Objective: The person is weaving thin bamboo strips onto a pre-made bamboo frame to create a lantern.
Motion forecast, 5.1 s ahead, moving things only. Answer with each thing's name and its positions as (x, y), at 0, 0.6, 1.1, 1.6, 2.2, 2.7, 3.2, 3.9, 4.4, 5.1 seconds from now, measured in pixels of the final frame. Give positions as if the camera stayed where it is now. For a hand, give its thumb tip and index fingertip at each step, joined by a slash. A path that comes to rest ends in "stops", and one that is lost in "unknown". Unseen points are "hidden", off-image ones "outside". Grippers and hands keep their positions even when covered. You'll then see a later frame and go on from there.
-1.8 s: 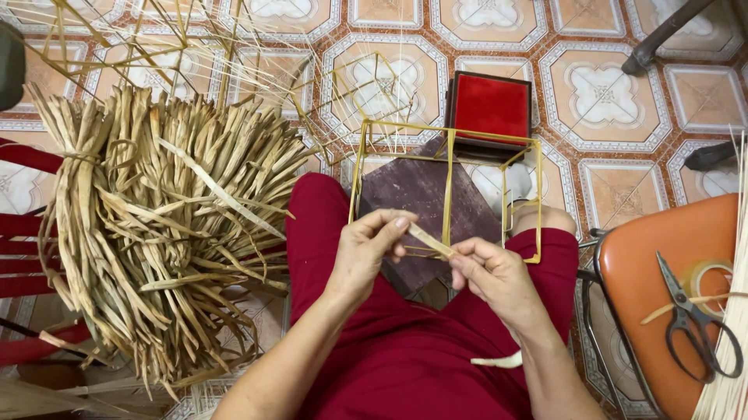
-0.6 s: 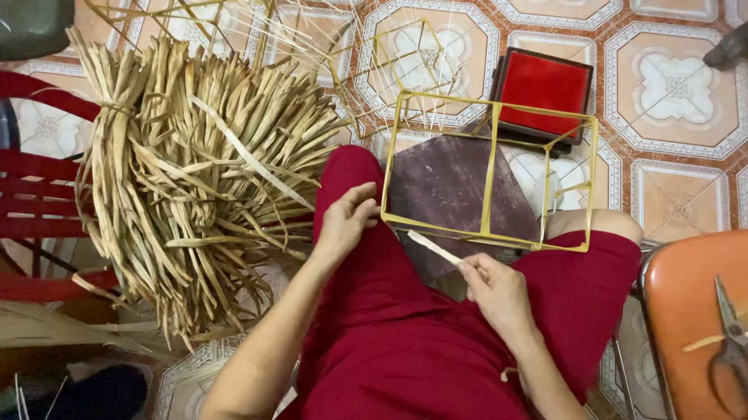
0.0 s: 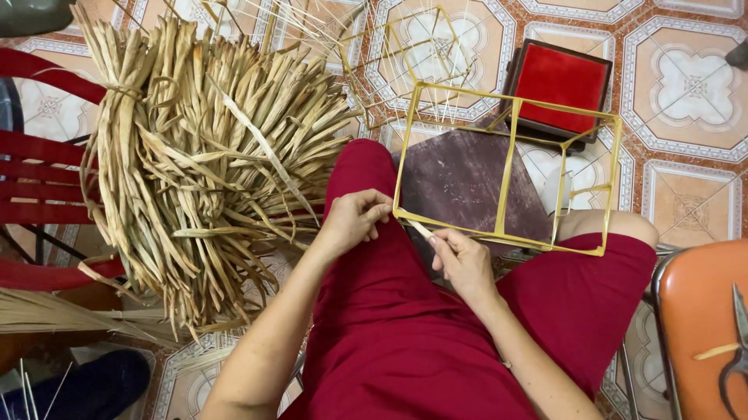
yellow rectangular lantern frame: (508, 167) (510, 165) (507, 170) (508, 175) (513, 171) (510, 175) (515, 185) (520, 190) (515, 185) (514, 168)
flat dried fibre strip: (442, 246) (422, 259) (396, 272) (447, 203) (491, 214) (443, 242) (431, 283) (462, 226) (438, 165) (460, 143)
thin white bamboo stick: hidden hidden hidden hidden hidden hidden hidden outside outside (544, 205)
left hand: (387, 207)/(392, 201) (383, 217)/(385, 215) (393, 218)/(391, 213) (399, 231)/(403, 214) (408, 222)/(407, 214) (407, 235)/(417, 218) (408, 216)/(397, 225) (412, 192)/(400, 194) (400, 151)/(407, 162) (411, 219)/(404, 209)
right hand: (435, 239)/(430, 237) (426, 262)/(419, 258) (398, 279)/(391, 279) (460, 179)/(429, 180) (411, 239)/(414, 223) (441, 230)/(425, 237) outside outside outside (558, 186)/(566, 180)

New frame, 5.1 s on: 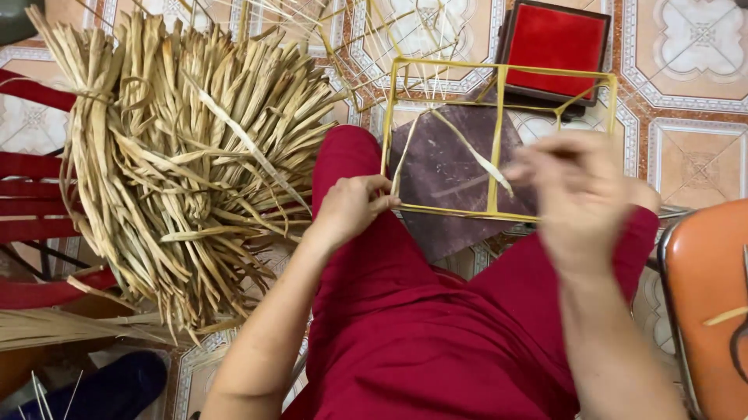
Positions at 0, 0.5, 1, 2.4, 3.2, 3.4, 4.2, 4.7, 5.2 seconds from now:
flat dried fibre strip: (442, 118) (435, 161) (475, 168) (484, 168) (433, 222) (456, 161) (438, 231) (494, 188) (474, 143)
thin white bamboo stick: (526, 175) (425, 108) (415, 104) (405, 114) (402, 110) (396, 108) (396, 109) (401, 111) (401, 105)
left hand: (398, 202)/(391, 192) (391, 185)/(390, 185) (388, 178)/(389, 176) (394, 174)/(399, 166) (402, 183)/(403, 179) (405, 182)/(397, 180) (404, 175)/(403, 174) (401, 172)/(398, 171) (413, 182)/(410, 191)
right hand: (540, 154)/(547, 146) (417, 148)/(414, 144) (403, 158)/(401, 155) (410, 202)/(411, 167) (430, 211)/(421, 216) (468, 163)/(446, 154) (434, 214)/(427, 221) (490, 181)/(468, 174) (645, 160)/(632, 148)

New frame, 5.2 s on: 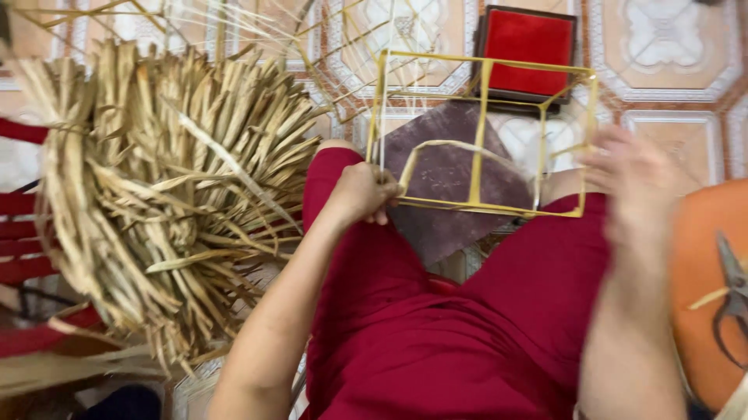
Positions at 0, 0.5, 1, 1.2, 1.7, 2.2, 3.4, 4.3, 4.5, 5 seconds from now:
flat dried fibre strip: (456, 144) (466, 153) (467, 153) (467, 153) (466, 152) (456, 140) (450, 134) (434, 223) (443, 219) (475, 170)
thin white bamboo stick: (381, 111) (378, 98) (376, 95) (376, 96) (374, 102) (381, 101) (385, 110) stops
thin white bamboo stick: hidden hidden outside outside outside (648, 214) (428, 109) (411, 114) stops
left hand: (400, 186)/(397, 195) (403, 189)/(401, 197) (404, 188)/(401, 196) (404, 189)/(401, 198) (404, 187)/(402, 195) (404, 179)/(403, 183) (400, 177)/(398, 177) (406, 176)/(406, 186) (403, 191)/(403, 185) (413, 184)/(410, 192)
right hand: (622, 150)/(609, 139) outside outside outside outside outside (442, 156)/(438, 157) (430, 212)/(428, 221) (441, 203)/(434, 212) (437, 223)/(435, 203)

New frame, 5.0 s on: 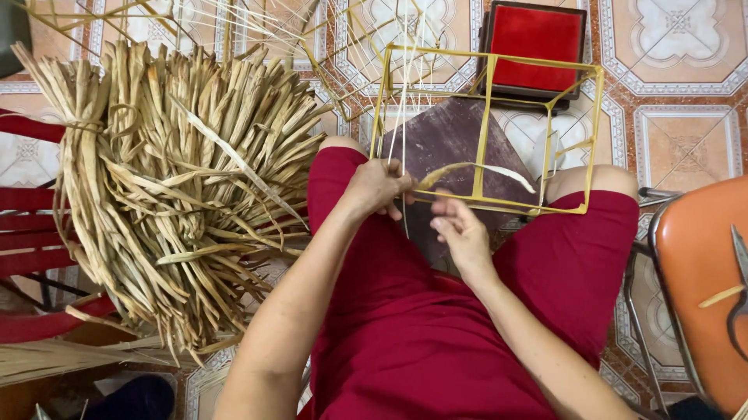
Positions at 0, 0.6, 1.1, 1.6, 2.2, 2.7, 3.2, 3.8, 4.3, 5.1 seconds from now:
flat dried fibre strip: (473, 165) (455, 219) (460, 161) (463, 144) (470, 149) (471, 139) (455, 131) (439, 126) (433, 130) (460, 129)
thin white bamboo stick: (379, 107) (382, 101) (382, 107) (373, 107) (387, 91) (378, 108) (368, 108) (374, 105) stops
thin white bamboo stick: outside outside outside outside outside outside (646, 129) (472, 109) (452, 106) (449, 123)
left hand: (412, 180)/(409, 188) (393, 173)/(395, 164) (402, 187)/(399, 153) (419, 186)/(415, 194) (420, 188)/(415, 196) (423, 181)/(419, 187) (423, 179)/(420, 185) (422, 179)/(421, 183) (421, 179)/(420, 182) (418, 184)/(428, 189)
right hand: (437, 219)/(435, 199) (451, 210)/(443, 219) (465, 153)/(443, 153) (694, 189)/(689, 178) outside unknown

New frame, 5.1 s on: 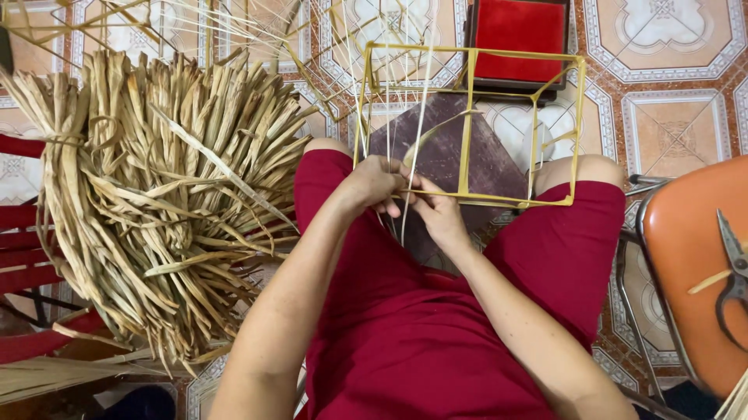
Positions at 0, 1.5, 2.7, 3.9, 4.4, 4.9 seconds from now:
flat dried fibre strip: (442, 124) (465, 228) (470, 137) (467, 134) (455, 126) (434, 110)
thin white bamboo stick: (356, 99) (348, 102) (338, 86) (334, 86) (349, 106) (351, 110)
thin white bamboo stick: (388, 103) (384, 112) (386, 96) (383, 96) (382, 111) (375, 114)
thin white bamboo stick: hidden hidden hidden outside (699, 208) (466, 98)
left hand: (403, 181)/(413, 185) (394, 178)/(395, 170) (422, 189)/(418, 196) (421, 188)/(418, 193) (427, 186)/(424, 190) (424, 180)/(424, 182)
right hand: (412, 199)/(411, 172) (457, 215)/(448, 224) outside outside unknown

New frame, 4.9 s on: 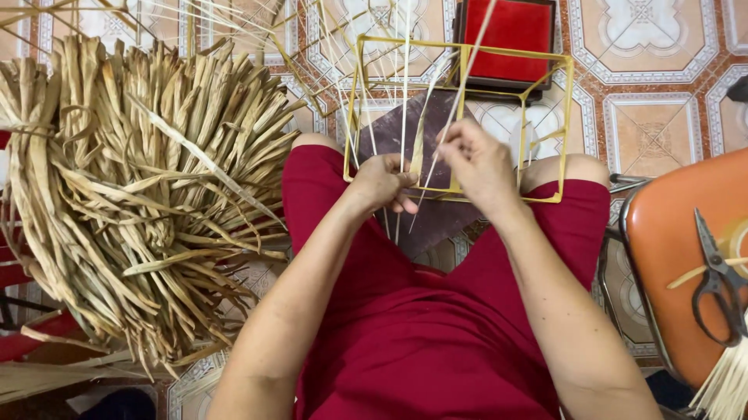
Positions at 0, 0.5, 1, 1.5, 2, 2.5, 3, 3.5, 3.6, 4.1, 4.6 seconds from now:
flat dried fibre strip: (427, 105) (431, 112) (408, 114) (414, 158) (444, 214) (451, 213) (456, 148) (439, 207) (446, 211) (462, 175) (461, 169)
thin white bamboo stick: (459, 93) (432, 118) (431, 121) (428, 141) (430, 133) (427, 136) (410, 136) (418, 137) (420, 135) (421, 137) (442, 136)
left hand: (415, 175)/(416, 177) (416, 175)/(416, 178) (412, 178)/(413, 173) (413, 181)/(421, 182) (424, 176)/(423, 183) (422, 174)/(420, 182) (426, 178)/(417, 178) (428, 182)/(423, 185) (425, 185)/(428, 182) (408, 180)/(413, 158) (439, 185)/(435, 192)
right hand: (446, 143)/(446, 142) (421, 174)/(427, 172) (441, 200)/(435, 193) (416, 206)/(424, 171) (444, 209)/(438, 213) (450, 215)/(448, 217) (473, 169)/(450, 164) (440, 210)/(438, 204) (449, 211)/(443, 215) (476, 180)/(456, 174) (478, 175)/(458, 168)

